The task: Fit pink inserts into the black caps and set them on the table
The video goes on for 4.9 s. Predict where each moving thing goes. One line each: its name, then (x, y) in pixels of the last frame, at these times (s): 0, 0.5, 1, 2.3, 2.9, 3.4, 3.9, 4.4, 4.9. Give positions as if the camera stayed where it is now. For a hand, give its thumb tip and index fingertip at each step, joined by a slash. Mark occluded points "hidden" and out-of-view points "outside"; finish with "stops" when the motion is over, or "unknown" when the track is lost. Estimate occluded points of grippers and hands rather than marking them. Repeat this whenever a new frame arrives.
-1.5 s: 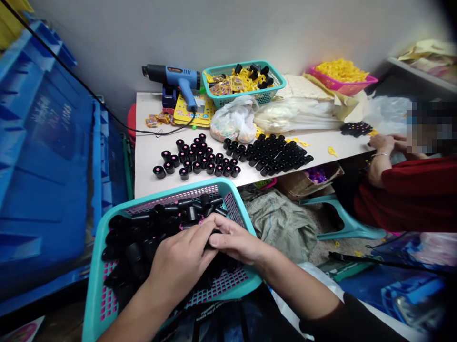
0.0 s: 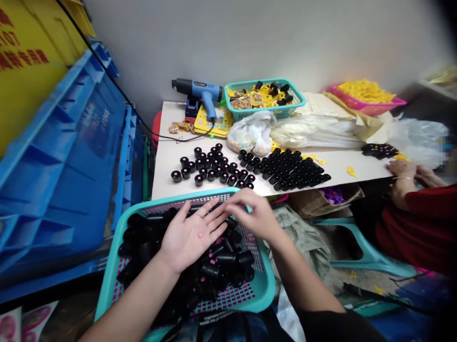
black plastic cap: hidden hidden (198, 233) (216, 244) (193, 237) (187, 174) stops
handful of pink inserts: hidden hidden hidden hidden hidden hidden (191, 232) (189, 246) (187, 246)
left hand: (195, 201)/(218, 199) (206, 208)/(211, 212) (205, 237)/(204, 224) (218, 246)/(229, 238) (182, 234)/(184, 211) (178, 241)/(184, 227) (191, 227)/(194, 230) (199, 228)/(199, 229) (187, 226)/(200, 221)
right hand: (228, 207)/(223, 205) (237, 205)/(237, 204) (230, 230)/(229, 227) (223, 248)/(207, 223) (192, 254)/(181, 235) (184, 182)/(181, 171) (201, 239)/(189, 220) (200, 248)/(192, 243) (200, 244)/(195, 234)

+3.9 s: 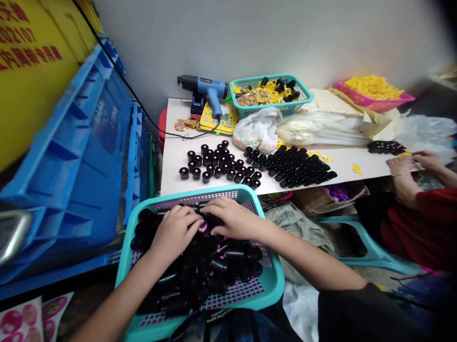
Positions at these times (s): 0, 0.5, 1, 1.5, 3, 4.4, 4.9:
black plastic cap: hidden hidden hidden hidden (232, 232) (184, 188) (191, 183)
handful of pink inserts: (203, 227) (203, 240) (200, 239) (204, 238) hidden (148, 231) (168, 225)
left hand: (203, 222)/(205, 225) (210, 223)/(211, 223) (199, 221)/(212, 216) (210, 222)/(215, 234) (238, 243)/(238, 224) (156, 213)/(160, 216) (168, 212)/(178, 202)
right hand: (213, 233)/(201, 215) (213, 242)/(205, 237) (214, 238)/(209, 228) (228, 209)/(224, 209) (239, 233)/(240, 220) (168, 195)/(170, 192) (183, 188)/(182, 179)

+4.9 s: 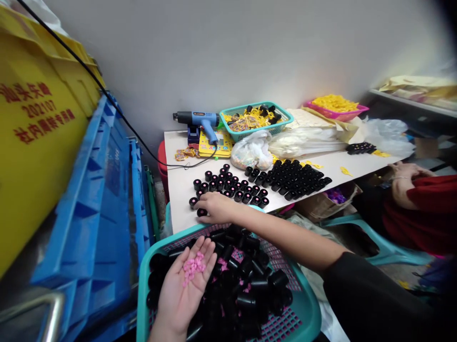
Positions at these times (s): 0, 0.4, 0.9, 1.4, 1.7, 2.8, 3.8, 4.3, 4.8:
black plastic cap: hidden hidden hidden hidden hidden (248, 267) (261, 260) (252, 259) (210, 256)
handful of pink inserts: (193, 267) (193, 264) (209, 269) hidden hidden hidden hidden hidden hidden
left hand: (187, 251)/(199, 239) (186, 247)/(200, 232) (203, 245)/(217, 234) (199, 243)/(201, 273) (218, 239)/(209, 256) (236, 244)/(247, 273) (255, 240)/(264, 266) (240, 239)/(254, 268) (197, 242)/(216, 270)
right hand: (198, 221)/(195, 211) (198, 214)/(197, 205) (219, 260)/(213, 259) (261, 240)/(263, 237) (269, 251)/(264, 248) (271, 270)/(268, 272) (279, 263)/(252, 250) (265, 266)/(242, 249) (215, 261)/(196, 252)

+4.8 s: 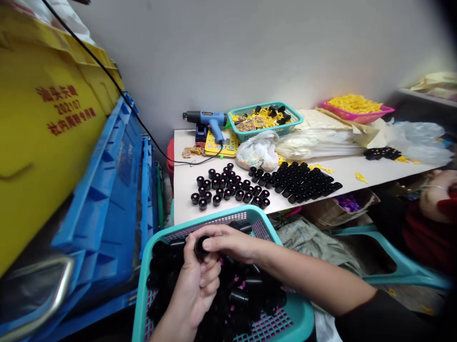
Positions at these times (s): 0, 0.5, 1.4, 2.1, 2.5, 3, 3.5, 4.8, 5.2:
black plastic cap: (202, 247) (186, 240) (185, 181) (195, 185) stops
handful of pink inserts: hidden hidden (169, 263) (205, 257) hidden hidden hidden hidden hidden
left hand: (192, 232)/(206, 260) (178, 228)/(187, 253) (177, 238)/(170, 247) (202, 234)/(218, 226) (226, 233)/(220, 254) (244, 251)/(238, 252) (237, 253)/(231, 255) (245, 272)/(241, 260) (251, 269)/(249, 254)
right hand: (203, 249)/(189, 241) (187, 226)/(177, 242) (188, 190)/(186, 186) (217, 249)/(217, 247) (260, 225)/(259, 225) (262, 239)/(261, 236) (255, 240)/(251, 236) (259, 261)/(253, 259) (257, 258)/(248, 247)

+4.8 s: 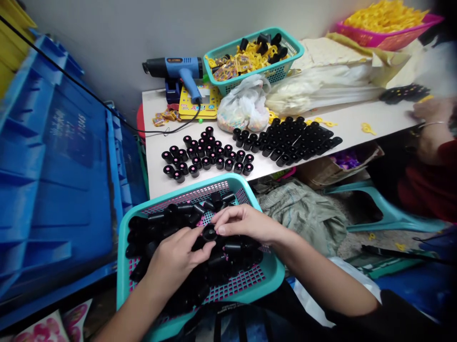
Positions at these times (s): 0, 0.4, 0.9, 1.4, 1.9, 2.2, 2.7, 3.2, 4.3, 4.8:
black plastic cap: (208, 234) (215, 232) (220, 227) (246, 185) (254, 163) stops
handful of pink inserts: hidden hidden hidden hidden (204, 224) (204, 224) (201, 245) hidden hidden hidden
left hand: (209, 242)/(208, 231) (214, 240)/(213, 225) (216, 236)/(216, 220) (200, 207)/(207, 220) (204, 207)/(209, 205) (200, 204)/(218, 199) (207, 223)/(211, 232) (184, 212)/(184, 212) (204, 237)/(204, 224) (203, 238)/(202, 223)
right hand: (220, 233)/(216, 230) (217, 231)/(212, 219) (224, 222)/(210, 221) (252, 180)/(245, 179) (261, 156)/(258, 158) (218, 208)/(214, 206) (211, 229)/(213, 230) (215, 219)/(215, 216) (210, 235)/(190, 224) (209, 235)/(188, 222)

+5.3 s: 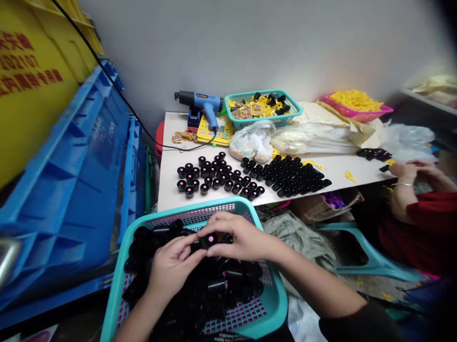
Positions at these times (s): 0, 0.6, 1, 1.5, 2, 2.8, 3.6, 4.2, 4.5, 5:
black plastic cap: (208, 241) (182, 186) (180, 175) stops
black plastic cap: hidden hidden hidden hidden hidden (219, 243) (218, 255) (223, 263) (221, 259) (224, 257)
handful of pink inserts: hidden (155, 242) (177, 237) (187, 249) hidden hidden hidden hidden hidden hidden
left hand: (203, 249)/(201, 239) (161, 224)/(154, 236) (170, 224)/(183, 216) (188, 231)/(202, 225) (212, 231)/(200, 241) (224, 256)/(215, 232) (219, 270)/(217, 248) (228, 277)/(224, 254) (220, 274)/(219, 246) (225, 268)/(223, 246)
right hand: (211, 260)/(198, 237) (181, 193)/(176, 187) (178, 201)/(176, 198) (203, 244)/(202, 241) (229, 228)/(226, 220) (235, 278)/(228, 272) (224, 259)/(220, 254) (231, 244)/(227, 240) (235, 253)/(231, 250) (225, 258)/(216, 238)

